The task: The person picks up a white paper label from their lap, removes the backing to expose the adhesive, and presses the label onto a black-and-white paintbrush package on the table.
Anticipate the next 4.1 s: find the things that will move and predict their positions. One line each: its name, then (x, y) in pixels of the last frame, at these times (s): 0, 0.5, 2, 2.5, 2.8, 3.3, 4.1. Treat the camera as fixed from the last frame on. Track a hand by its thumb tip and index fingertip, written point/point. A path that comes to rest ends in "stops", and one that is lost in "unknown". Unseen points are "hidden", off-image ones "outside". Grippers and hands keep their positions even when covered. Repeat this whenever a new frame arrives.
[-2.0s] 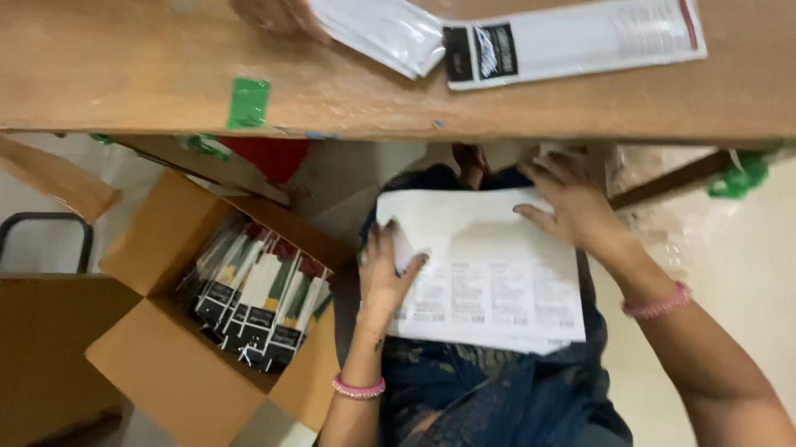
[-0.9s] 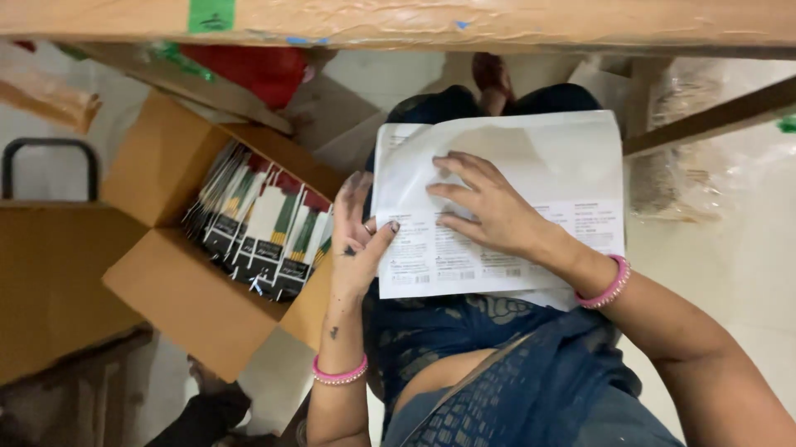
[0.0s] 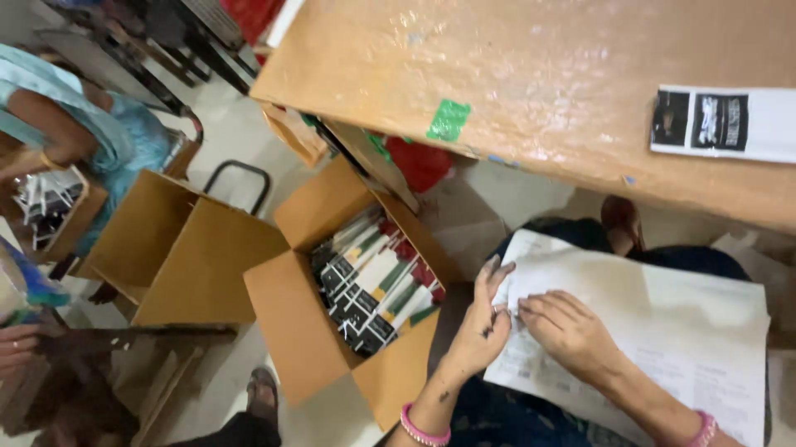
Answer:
white sheet of printed labels: (628, 345) (620, 332) (618, 342) (651, 382) stops
white paper label: (522, 341) (539, 341) (709, 395) (657, 309) (583, 280) (584, 239) (674, 268)
black-and-white paintbrush package: (740, 124) (740, 124) (740, 124) (740, 124) outside (679, 142) (679, 142)
left hand: (502, 312)/(492, 257) (486, 304)/(467, 253) (655, 322)/(641, 288) (685, 321)/(697, 295) (588, 278)/(586, 262) (586, 251)/(573, 222) (629, 272)/(625, 254)
right hand: (533, 327)/(526, 314) (546, 371)/(544, 366) outside (706, 327)/(706, 291) outside (778, 237)/outside (728, 291)/(739, 282)

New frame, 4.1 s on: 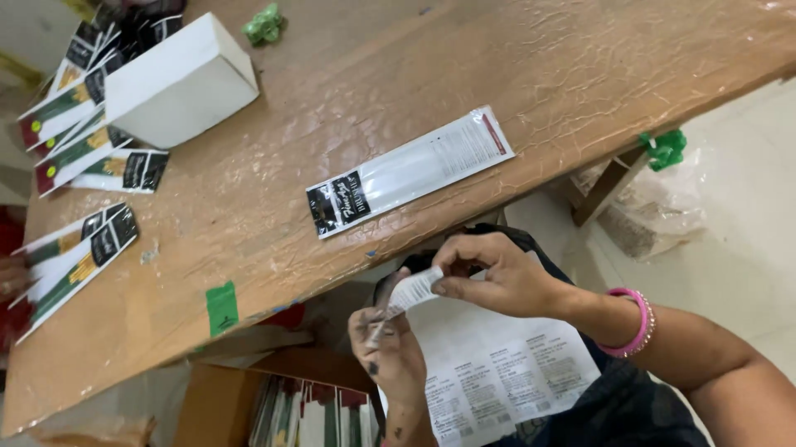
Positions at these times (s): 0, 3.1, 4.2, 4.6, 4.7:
white paper label: (413, 292) hidden (425, 191) (428, 181) (429, 175)
left hand: (384, 322)/(382, 304) (496, 257)/(491, 245) (393, 208)/(384, 205) (397, 202)/(358, 180) (395, 198)/(356, 176)
right hand: (438, 291)/(441, 280) (299, 154)/(296, 152) (468, 177)/(467, 171) (465, 174)/(473, 133) (465, 168)/(479, 130)

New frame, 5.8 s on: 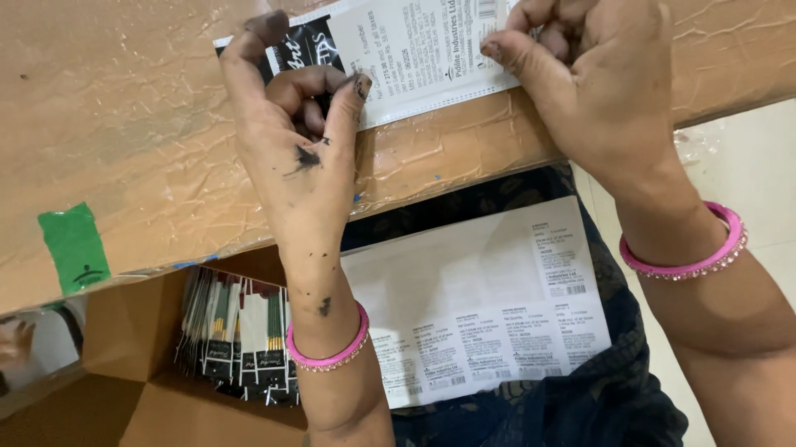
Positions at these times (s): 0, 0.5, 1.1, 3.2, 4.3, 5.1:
black-and-white paintbrush package: (417, 56) (417, 56) (419, 48) (262, 240) hidden hidden
left hand: (354, 81)/(281, 30) (347, 76)/(283, 27) (348, 76)/(288, 26) (457, 271)/(400, 255) (461, 307)/(400, 286) (357, 339)/(370, 321)
right hand: (488, 32)/(510, 40) (486, 25)/(510, 35) (485, 19)/(511, 27) (379, 181)/(288, 109) unknown

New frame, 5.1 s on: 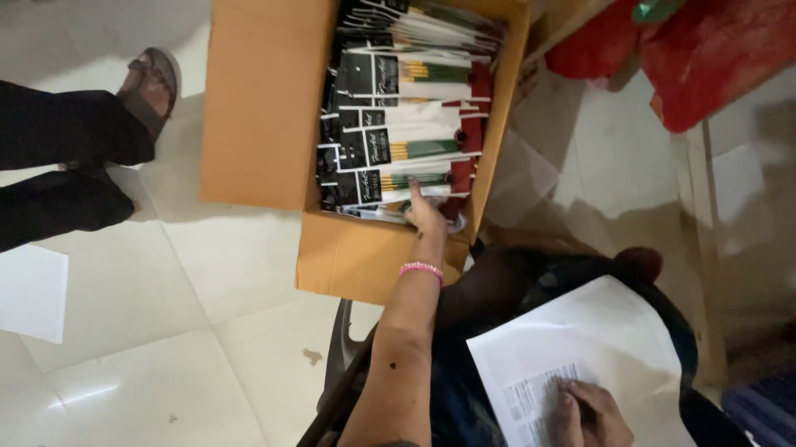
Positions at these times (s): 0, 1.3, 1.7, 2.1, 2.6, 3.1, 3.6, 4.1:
bundle of paintbrush packages: (404, 171) (405, 149) (400, 154) (405, 165) (409, 186) (610, 142) outside outside
left hand: (413, 177)/(419, 187) (414, 146)/(396, 161) (403, 151)/(387, 156) (397, 166)/(391, 163) (400, 193)/(405, 185) (619, 260)/(638, 244) outside outside

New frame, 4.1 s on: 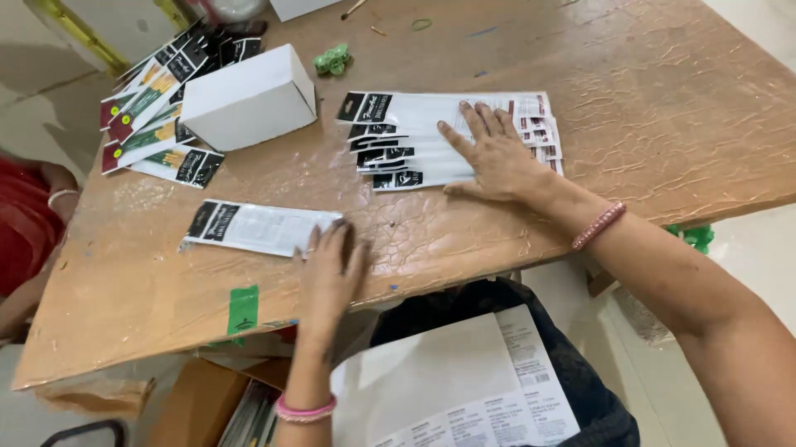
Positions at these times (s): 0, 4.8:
left hand: (370, 245)/(350, 225) outside

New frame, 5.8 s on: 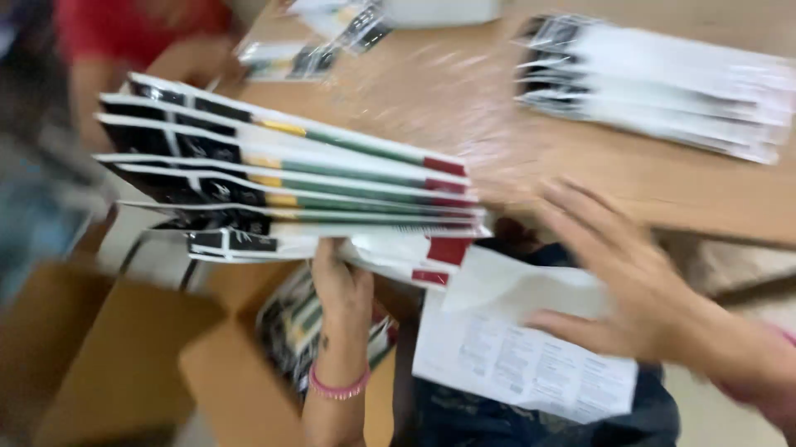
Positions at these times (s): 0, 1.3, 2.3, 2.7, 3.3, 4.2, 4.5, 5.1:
white sheet of printed labels: (529, 333) (529, 333) (529, 333) (529, 333) (529, 333) (529, 333) (529, 333) (534, 358)
bundle of paintbrush packages: (298, 184) (672, 182) (670, 170) (654, 167) (663, 152) (654, 153) (666, 142) (648, 140)
left hand: (330, 223)/(339, 206) (536, 231)/(557, 173) (578, 229)/(590, 183) (584, 263)/(601, 246) (582, 237)/(587, 202) (586, 182)/(599, 142) (556, 211)/(567, 192) (485, 328)/(466, 292)
right hand: (531, 313)/(551, 201) (743, 338)/(748, 228) (672, 234)/(670, 207) (638, 200)/(635, 174) (641, 218)/(647, 178) (605, 259)/(628, 190) (653, 235)/(646, 209) (650, 258)/(635, 238)

